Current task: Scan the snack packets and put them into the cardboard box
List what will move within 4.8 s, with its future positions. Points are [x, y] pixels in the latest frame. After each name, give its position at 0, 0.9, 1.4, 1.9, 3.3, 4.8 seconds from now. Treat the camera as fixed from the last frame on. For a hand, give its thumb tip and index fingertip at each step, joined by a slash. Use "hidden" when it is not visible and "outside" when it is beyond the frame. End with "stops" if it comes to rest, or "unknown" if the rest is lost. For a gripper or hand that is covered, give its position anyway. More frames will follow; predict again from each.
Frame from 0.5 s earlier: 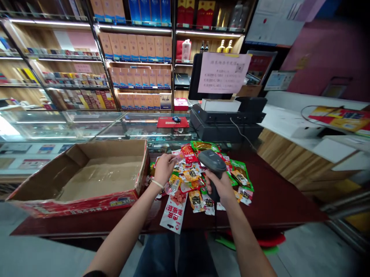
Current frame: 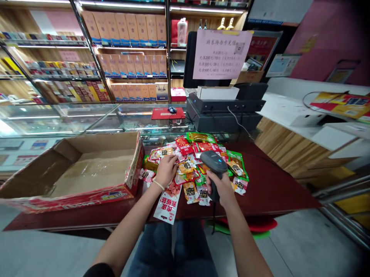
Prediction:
dark gray barcode scanner: [214, 166] [208, 172] [205, 192] [201, 191] [184, 175] [208, 176]
small pink and white snack packet: hidden hidden [157, 183] [158, 178] [110, 145] [112, 165]
left hand: [177, 164]/[179, 157] [167, 169]/[170, 165] [157, 188]/[158, 185] [158, 186]/[162, 177] [107, 150]/[107, 147] [180, 181]/[181, 168]
right hand: [206, 170]/[210, 178] [200, 177]/[204, 185] [195, 198]/[199, 203] [192, 197]/[196, 202] [175, 182]/[182, 188] [200, 182]/[205, 185]

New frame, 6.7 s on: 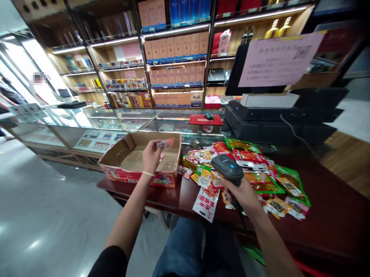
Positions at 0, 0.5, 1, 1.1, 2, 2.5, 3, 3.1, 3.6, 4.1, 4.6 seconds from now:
dark gray barcode scanner: [228, 172] [223, 168] [254, 177] [256, 179] [250, 187] [254, 191] [246, 195] [245, 195] [242, 180] [224, 174] [246, 179]
small pink and white snack packet: [165, 144] [160, 152] [156, 159] [156, 159] [156, 159] [156, 159] [156, 159] [156, 159] [156, 159] [156, 159] hidden
small orange and white snack packet: [205, 178] [205, 178] [205, 178] [205, 178] [203, 176] [212, 169] [211, 169] [210, 169] [190, 147] [153, 161] [153, 161]
left hand: [162, 146]/[162, 142] [161, 152]/[164, 150] [195, 160]/[197, 156] [203, 166]/[205, 162] [210, 177]/[207, 167] [215, 169]/[214, 168] [214, 170]/[213, 168] [215, 171]/[214, 168] [191, 151]/[192, 148] [155, 149]/[156, 143] [179, 150]/[180, 146]
right hand: [220, 177]/[225, 181] [215, 172]/[220, 179] [243, 180]/[248, 187] [246, 182]/[249, 189] [241, 191]/[245, 197] [243, 196]/[248, 199] [237, 203]/[242, 198] [238, 201]/[243, 198] [231, 186]/[237, 191] [216, 179]/[221, 181] [237, 183]/[241, 186]

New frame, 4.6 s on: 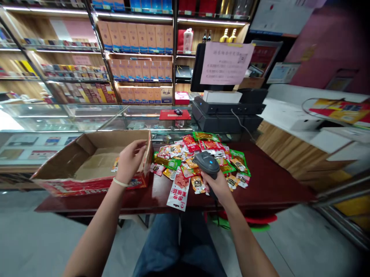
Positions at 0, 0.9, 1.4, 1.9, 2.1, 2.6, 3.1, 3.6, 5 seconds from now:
dark gray barcode scanner: [208, 165] [226, 172] [221, 173] [209, 177] [209, 176] [205, 178] [211, 172] [190, 165] [221, 194]
small orange and white snack packet: [191, 162] [199, 159] [182, 157] [181, 156] [183, 157] [185, 162] [187, 155] hidden [109, 169]
left hand: [146, 147]/[147, 143] [195, 167]/[197, 161] [182, 159]/[181, 157] [184, 163]/[180, 156] [183, 161]/[179, 157] [184, 162]/[182, 157] [183, 157]/[182, 152] [119, 155]/[123, 146] [177, 207]/[187, 195]
right hand: [200, 171]/[204, 172] [221, 176]/[223, 177] [215, 177]/[217, 180] [203, 182]/[207, 180] [203, 181]/[207, 180] [200, 185]/[204, 181] [203, 179]/[210, 183] [183, 173]/[189, 176] [214, 203]/[219, 208]

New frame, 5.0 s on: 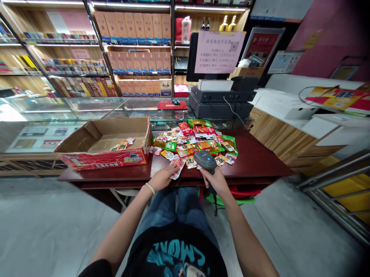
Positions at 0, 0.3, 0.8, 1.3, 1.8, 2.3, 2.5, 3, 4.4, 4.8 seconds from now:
dark gray barcode scanner: [206, 162] [206, 162] [204, 158] [201, 149] [187, 143] [201, 148] [210, 154] [219, 161] [201, 152] [199, 152]
large red and white snack pouch: [177, 167] [172, 153] [176, 148] [171, 139] [144, 142] [120, 145] stops
small orange and white snack packet: [191, 162] [191, 162] [191, 162] [191, 162] [191, 162] [191, 162] [191, 162] [191, 160] [175, 136] [175, 135]
left hand: [171, 177]/[180, 168] [163, 155]/[163, 153] [167, 149]/[167, 148] [160, 142]/[161, 143] [124, 135]/[120, 126] [163, 142]/[166, 138] [182, 153]/[185, 150] [193, 166]/[193, 164] [174, 135]/[171, 135] [176, 135]/[172, 135]
right hand: [200, 168]/[204, 174] [200, 166]/[203, 169] [198, 162]/[202, 163] [193, 154]/[199, 159] [180, 148]/[185, 152] [195, 151]/[199, 156] [203, 157]/[208, 163] [213, 165]/[215, 171] [196, 157]/[200, 153] [195, 158]/[198, 154]

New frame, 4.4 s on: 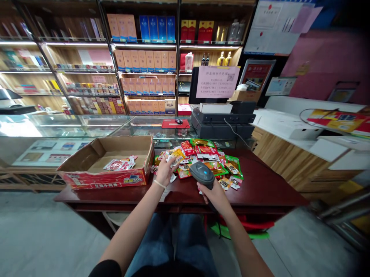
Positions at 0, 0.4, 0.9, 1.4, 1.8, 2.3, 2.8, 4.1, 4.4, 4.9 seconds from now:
dark gray barcode scanner: [202, 176] [201, 176] [203, 170] [200, 159] [204, 159] [206, 163] [204, 163] [204, 163] [198, 162] [191, 164]
small orange and white snack packet: [176, 157] [176, 156] [177, 153] [142, 157] [114, 160] stops
small orange and white snack packet: [184, 167] [184, 167] [184, 167] [184, 167] [184, 167] [190, 166] [182, 159] [179, 150] [141, 143] [123, 156]
left hand: [176, 157]/[172, 157] [177, 156]/[173, 156] [176, 151]/[173, 151] [131, 145]/[131, 139] [183, 164]/[187, 162] [187, 168]/[189, 169] [181, 155]/[181, 159] [178, 150]/[178, 148] [137, 144]/[137, 142] [122, 152]/[123, 149]
right hand: [197, 182]/[201, 177] [196, 183]/[200, 178] [197, 175]/[200, 174] [194, 162]/[198, 167] [197, 162]/[201, 168] [200, 165]/[204, 170] [198, 166]/[202, 166] [198, 168]/[202, 170] [192, 166]/[197, 171] [185, 168]/[190, 175]

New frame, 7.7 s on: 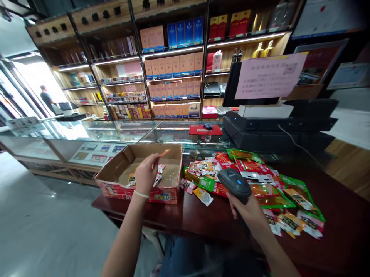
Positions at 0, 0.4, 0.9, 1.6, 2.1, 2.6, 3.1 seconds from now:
dark gray barcode scanner: [235, 186] [232, 184] [283, 204] [337, 243] [303, 224] [276, 204] [242, 203]
red and orange snack packet: [163, 154] [157, 163] [150, 173] stops
small pink and white snack packet: [258, 223] [258, 223] [258, 223] [250, 232] [230, 199] [215, 175] [208, 173]
left hand: [160, 162]/[162, 157] [157, 165]/[158, 161] [215, 176]/[216, 171] [260, 249]/[257, 228] [235, 217]/[236, 214] [215, 176]/[212, 171] [208, 174]/[207, 170]
right hand: [226, 192]/[232, 202] [224, 190]/[231, 199] [272, 209]/[279, 217] [318, 242]/[327, 258] [288, 228]/[298, 243] [263, 209]/[270, 216] [239, 210]/[240, 204]

